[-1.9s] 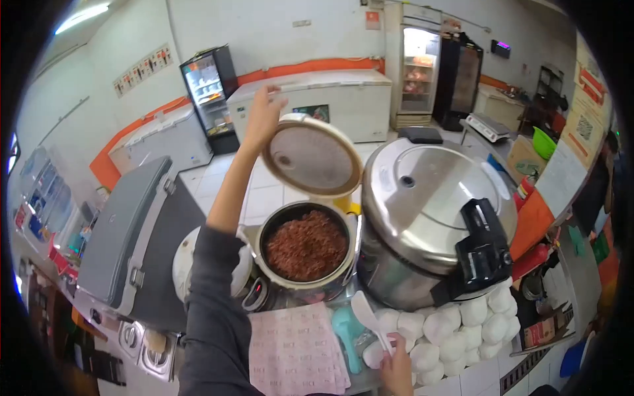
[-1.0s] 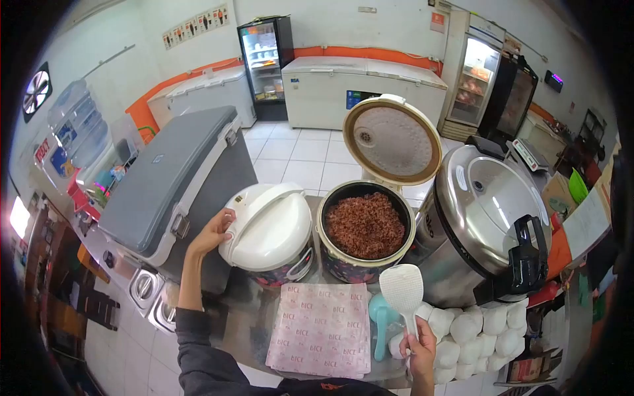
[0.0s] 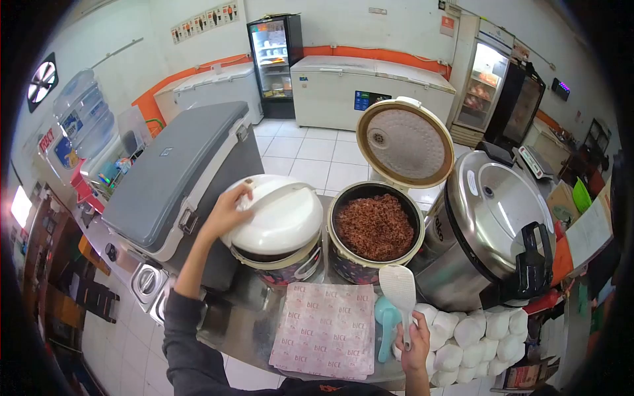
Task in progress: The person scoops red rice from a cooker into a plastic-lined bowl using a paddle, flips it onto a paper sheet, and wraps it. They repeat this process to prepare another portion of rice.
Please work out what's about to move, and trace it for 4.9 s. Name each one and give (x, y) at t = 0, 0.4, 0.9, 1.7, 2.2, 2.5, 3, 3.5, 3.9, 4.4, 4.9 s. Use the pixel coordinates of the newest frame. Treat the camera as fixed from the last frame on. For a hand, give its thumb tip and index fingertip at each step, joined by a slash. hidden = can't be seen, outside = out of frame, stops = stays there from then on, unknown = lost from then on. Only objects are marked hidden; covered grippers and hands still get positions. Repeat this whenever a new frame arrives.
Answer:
white rice paddle: (400, 295) (395, 293) (385, 313) (434, 76) (372, 200) (353, 257) (352, 308) (386, 314) (380, 323) (380, 331) (421, 336)
white rice cooker lid: (405, 143) (405, 143) (405, 143) (398, 141) (397, 197) (379, 223) stops
white rice cooker lid: (273, 213) (276, 223) (283, 206) (283, 207) (288, 144) (308, 130) stops
teal plastic rice scoop: (386, 321) (386, 321) (386, 321) (386, 321) (386, 321) (386, 321) (386, 321) (399, 312) (395, 305) (383, 308) (422, 312)
plastic-lined small bowl: (403, 349) (403, 349) (403, 349) (403, 349) (403, 349) (403, 349) (403, 349) (401, 335) (399, 324) (396, 308) (361, 313)
left hand: (251, 214)/(247, 200) (255, 228)/(244, 218) (265, 210)/(256, 198) (260, 216)/(262, 194) (285, 114)/(287, 109) (282, 58)/(287, 60) (307, 155)/(311, 147) (349, 322)/(354, 316) (368, 327)/(372, 315) (396, 328)/(413, 299) (384, 314)/(397, 295)
right hand: (411, 325)/(410, 313) (409, 324)/(406, 313) (401, 342)/(397, 332) (435, 120)/(445, 123) (389, 225)/(405, 216) (382, 275)/(382, 272) (358, 334)/(366, 326) (384, 337)/(395, 330) (388, 345)/(401, 335) (380, 356)/(399, 342) (412, 360)/(430, 350)

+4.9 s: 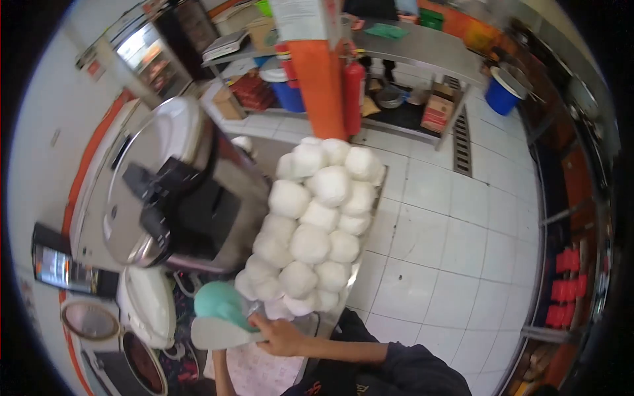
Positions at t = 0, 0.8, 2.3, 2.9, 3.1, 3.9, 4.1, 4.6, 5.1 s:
white rice paddle: (223, 334) (228, 322) (232, 145) (245, 108) (255, 84) (280, 191) (286, 184) outside outside
teal plastic rice scoop: (221, 304) (229, 316) hidden (228, 335) stops
plastic-lined small bowl: (220, 344) outside hidden (204, 352) (206, 375) outside outside outside outside
white wrapped rice ball: (242, 147) hidden (246, 154) (252, 98) (271, 114) (286, 189) (271, 189) hidden hidden
left hand: (233, 323)/(216, 307) (218, 391)/(217, 380) (226, 374)/(226, 358) (232, 386)/(230, 367) (235, 395)/(233, 379) outside outside outside outside
right hand: (256, 343)/(252, 322) (253, 332)/(246, 320) (237, 156)/(247, 149) (247, 99)/(254, 97) (274, 117)/(271, 107) (278, 212)/(291, 181) (294, 194)/(305, 176) outside outside

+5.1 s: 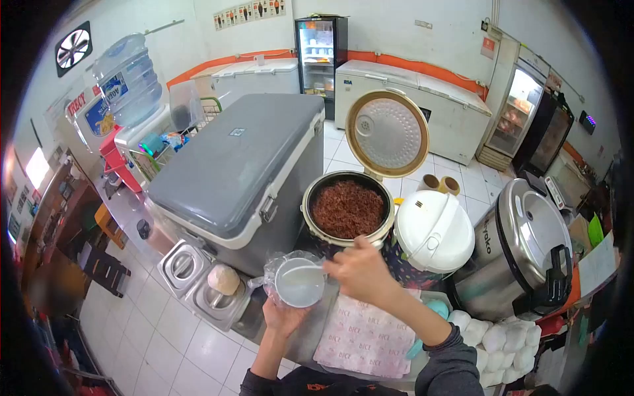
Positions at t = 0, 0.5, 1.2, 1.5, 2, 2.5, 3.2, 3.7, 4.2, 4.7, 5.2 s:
white rice paddle: (305, 275) (354, 179) (356, 193) (360, 199) (368, 204) (370, 176) (346, 173) (354, 160) (356, 215) (368, 194) (348, 197)
plastic-lined small bowl: (299, 282) (300, 265) (306, 256) (305, 255) (304, 253) (327, 208) (333, 191) (321, 201) (305, 233) (318, 211) (340, 197)
molded portion of red rice: hidden hidden hidden hidden hidden (353, 187) (339, 189) (324, 199) (307, 235) (320, 212) (333, 201)
left hand: (273, 284)/(299, 271) (279, 270)/(295, 258) (285, 257)/(303, 246) (284, 254)/(302, 243) (282, 255)/(300, 244) (306, 205)/(324, 202) (311, 187)/(332, 180) (298, 200)/(319, 191) (280, 228)/(303, 217) (294, 209)/(314, 199) (321, 190)/(339, 186)
right hand: (338, 276)/(337, 269) (366, 173)/(366, 175) (358, 186)/(356, 184) (359, 194)/(357, 191) (362, 202)/(360, 201) (372, 171)/(372, 170) (363, 171)/(361, 167) (372, 163)/(372, 161) (358, 210)/(358, 208) (376, 185)/(376, 184) (366, 215)/(364, 206)

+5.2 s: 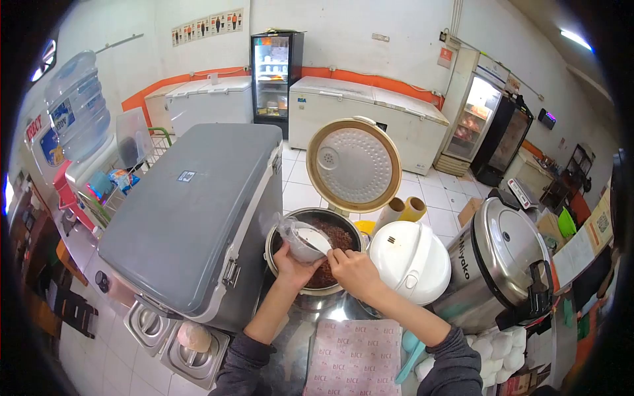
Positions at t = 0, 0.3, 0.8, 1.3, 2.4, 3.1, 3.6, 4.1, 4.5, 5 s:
white rice paddle: (315, 241) (323, 224) (306, 246) (316, 221) (330, 254) stops
plastic-lined small bowl: (307, 244) (306, 244) (297, 250) (288, 257) (323, 346) (287, 338) stops
molded portion of red rice: (300, 249) (308, 241) (299, 248) (288, 257) (356, 365) stops
left hand: (286, 238)/(305, 231) (283, 243)/(303, 232) (274, 246)/(297, 236) (263, 259)/(285, 245) (332, 351)/(320, 333) outside/(359, 382) (353, 390)/(351, 372) (354, 384)/(353, 378) outside/(364, 387) outside/(326, 395)
right hand: (340, 265)/(336, 256) (345, 248)/(343, 238) (328, 239)/(338, 255) (343, 218)/(349, 231) outside/(375, 388) (398, 378)/(396, 371) outside/(368, 387) (372, 394)/(374, 389) (377, 390)/(378, 388) (392, 393)/(389, 393)

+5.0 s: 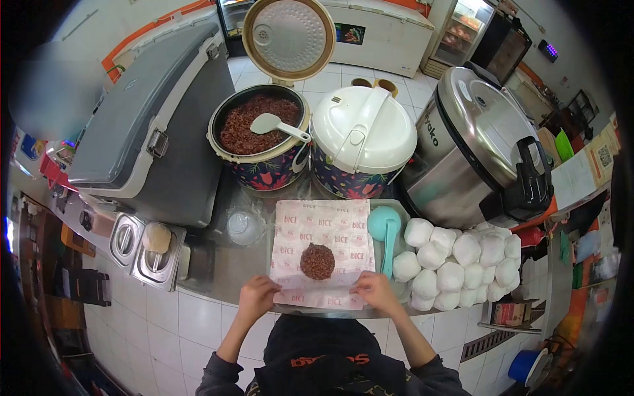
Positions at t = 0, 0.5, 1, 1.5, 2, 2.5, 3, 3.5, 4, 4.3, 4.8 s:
pink printed rice wrapping paper: (319, 252) (320, 259) (320, 251) (320, 253) (319, 254) (315, 261) (317, 260) (319, 264) (318, 258) (318, 260) (304, 255)
left hand: (273, 292)/(278, 287) (280, 245)/(277, 234) (331, 287)/(329, 262) (332, 276)/(326, 246) (328, 278)/(321, 249) (293, 269)/(291, 251) (263, 244)/(268, 240) (294, 281)/(300, 271) (296, 253)/(293, 245) (295, 263)/(294, 259) (296, 280)/(300, 265)
right hand: (357, 291)/(353, 290) (358, 254)/(357, 256) (361, 249)/(359, 236) (325, 223)/(326, 208) (326, 228)/(327, 225) (325, 266)/(321, 260) (329, 275)/(322, 264) (337, 284)/(335, 271) (339, 262)/(338, 252) (335, 261)/(334, 251) (299, 259)/(314, 241)

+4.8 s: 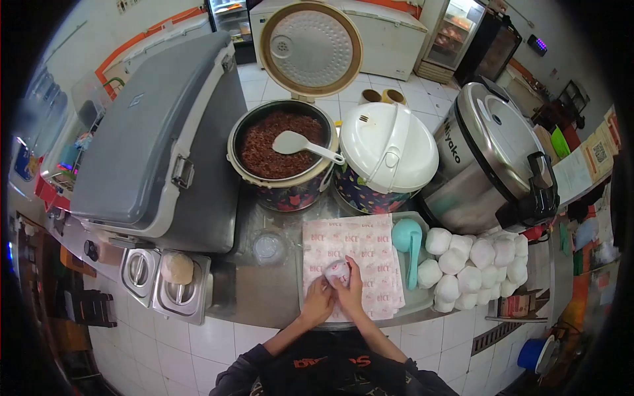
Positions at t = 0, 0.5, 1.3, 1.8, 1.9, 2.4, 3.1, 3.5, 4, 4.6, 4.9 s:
white rice paddle: (301, 146) (301, 146) (293, 141) (315, 130) (314, 132) (300, 146) (303, 146) (309, 117) (280, 102) (289, 90) (288, 129)
plastic-lined small bowl: (267, 247) (267, 247) (267, 247) (268, 242) (260, 240) (266, 221) (268, 221) (255, 185) (277, 136) (264, 140) (238, 169)
pink printed rice wrapping paper: (337, 273) (258, 279) (226, 262) (220, 266) stops
left hand: (330, 298)/(332, 284) (268, 281)/(255, 278) (240, 270)/(218, 261) (278, 246)/(258, 227) (260, 237)/(249, 224) (231, 225)/(254, 205) (234, 227)/(255, 209) (220, 192)/(238, 177) (243, 130)/(268, 120) (228, 139)/(253, 125) (198, 172)/(226, 150)
right hand: (334, 278)/(346, 259) (265, 287)/(266, 265) (314, 145)/(313, 141) (324, 110)/(323, 113) (324, 114)/(320, 118) (301, 140)/(297, 145) (301, 138)/(302, 141) (307, 112)/(305, 113) (273, 84)/(276, 80) (314, 88)/(310, 82) (297, 122)/(298, 120)

